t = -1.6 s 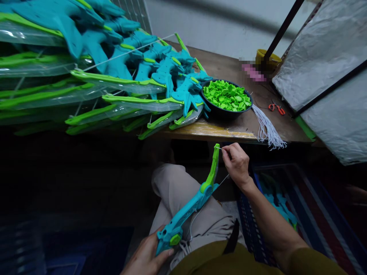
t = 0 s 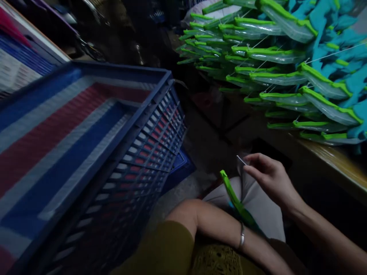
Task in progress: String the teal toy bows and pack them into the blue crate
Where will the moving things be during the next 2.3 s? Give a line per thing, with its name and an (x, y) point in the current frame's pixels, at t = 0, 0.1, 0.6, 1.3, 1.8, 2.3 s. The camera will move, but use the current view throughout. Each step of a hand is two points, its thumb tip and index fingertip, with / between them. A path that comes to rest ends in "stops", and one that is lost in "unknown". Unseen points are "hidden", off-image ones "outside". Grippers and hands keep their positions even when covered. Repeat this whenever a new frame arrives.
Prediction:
teal and green toy bow: hidden hidden (257, 234) (257, 226) (253, 226) (259, 233)
white bowstring: (241, 162) (236, 169) (230, 179) (229, 182) (219, 186) (221, 188)
right hand: (242, 164)/(242, 163) (236, 167)/(239, 171) (229, 175)/(230, 179) (235, 177)/(233, 183) (225, 182)/(222, 186) (226, 184)/(224, 189)

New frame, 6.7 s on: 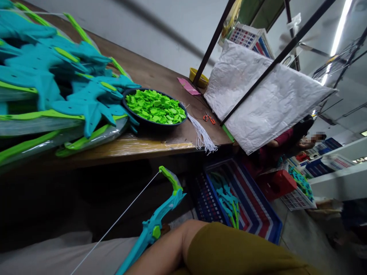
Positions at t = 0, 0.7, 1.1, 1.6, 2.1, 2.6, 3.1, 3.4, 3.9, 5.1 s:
white bowstring: hidden (74, 261) outside hidden outside outside outside outside hidden outside

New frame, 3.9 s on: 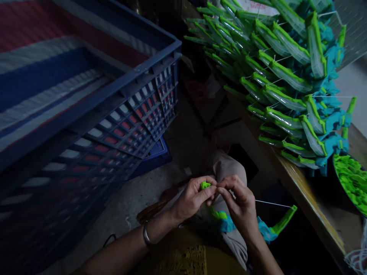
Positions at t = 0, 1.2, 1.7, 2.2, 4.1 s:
teal and green toy bow: (231, 225) (253, 223) (252, 223) (233, 227) (220, 208)
white bowstring: (264, 202) (257, 199) (258, 199) (264, 200) (206, 169)
left hand: (219, 186)/(216, 194) (215, 182)/(211, 191) (217, 183)/(214, 188) (218, 184)/(210, 193) (173, 151)/(163, 152)
right hand: (219, 187)/(219, 192) (222, 184)/(219, 188) (227, 186)/(224, 191) (218, 189)/(217, 192) (263, 236)/(252, 230)

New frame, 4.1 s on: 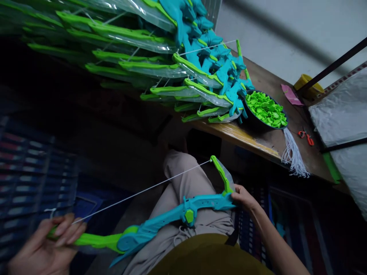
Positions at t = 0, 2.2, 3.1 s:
teal and green toy bow: (183, 212) hidden (133, 193)
left hand: (68, 215)/(55, 228) (236, 199)/(221, 166) (150, 200)/(149, 175)

